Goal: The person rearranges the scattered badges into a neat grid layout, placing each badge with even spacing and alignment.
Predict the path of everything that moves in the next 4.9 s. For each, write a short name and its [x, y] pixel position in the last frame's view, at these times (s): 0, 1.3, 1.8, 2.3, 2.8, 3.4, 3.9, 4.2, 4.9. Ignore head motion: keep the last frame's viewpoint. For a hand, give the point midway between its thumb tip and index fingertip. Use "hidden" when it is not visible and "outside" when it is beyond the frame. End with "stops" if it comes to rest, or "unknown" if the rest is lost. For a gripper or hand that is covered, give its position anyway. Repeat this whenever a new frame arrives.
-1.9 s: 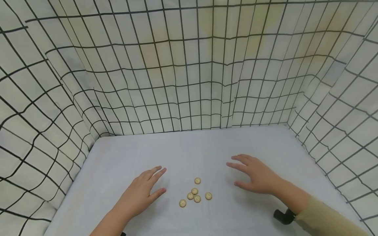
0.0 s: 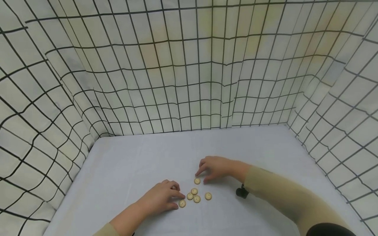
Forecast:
round gold badge: [197, 181] [197, 181] [197, 180] [195, 175] [193, 165] [185, 153] [181, 151] stops
right hand: [193, 179] [190, 181] [191, 180] [189, 176] [187, 166] [178, 153] [175, 151] stops

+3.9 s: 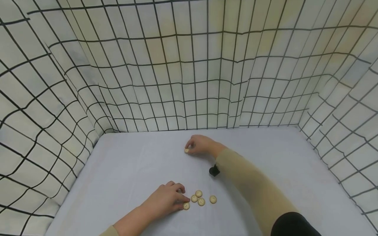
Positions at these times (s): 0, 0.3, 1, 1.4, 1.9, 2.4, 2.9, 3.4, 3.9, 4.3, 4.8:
right hand: [180, 151] [180, 150] [180, 150] [182, 149] [183, 155] [195, 171] [207, 184] [208, 193] [205, 198] stops

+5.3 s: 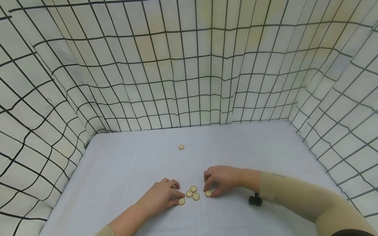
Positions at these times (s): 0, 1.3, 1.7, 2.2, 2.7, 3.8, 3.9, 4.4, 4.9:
round gold badge: [208, 193] [204, 168] [201, 158] [197, 150] [195, 145] stops
right hand: [201, 194] [197, 169] [194, 159] [190, 151] [188, 146] [186, 145] [186, 145] [187, 147] [193, 160]

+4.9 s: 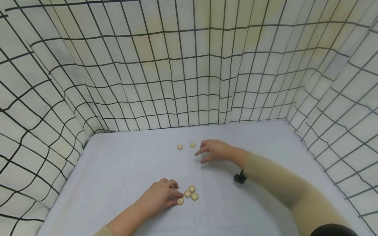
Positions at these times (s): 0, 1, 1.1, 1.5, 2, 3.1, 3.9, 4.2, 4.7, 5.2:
round gold badge: [192, 188] [192, 188] [192, 188] [192, 188] [191, 188] [192, 188] [195, 180] [198, 174] [203, 160] [205, 150]
right hand: [191, 160] [190, 179] [189, 182] [186, 187] [184, 190] [185, 190] [188, 181] [191, 175] [196, 162] [198, 151]

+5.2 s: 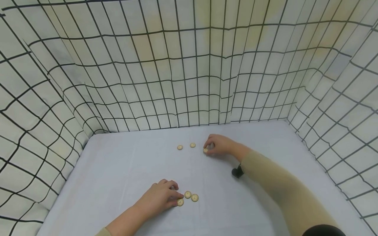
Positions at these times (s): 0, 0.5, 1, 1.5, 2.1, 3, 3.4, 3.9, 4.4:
round gold badge: [206, 151] [207, 145] stops
right hand: [198, 152] [199, 147] [198, 144] [198, 143] [198, 143] [198, 155] [198, 166] [193, 179] [190, 196]

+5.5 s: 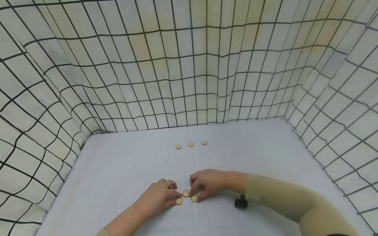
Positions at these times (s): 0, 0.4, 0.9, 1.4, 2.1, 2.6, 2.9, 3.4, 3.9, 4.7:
round gold badge: [194, 198] [195, 198] [195, 197] [196, 190] [200, 173] [205, 159] [207, 154] [207, 151] stops
right hand: [186, 199] [186, 199] [186, 198] [188, 191] [192, 174] [197, 160] [199, 155] [199, 151] stops

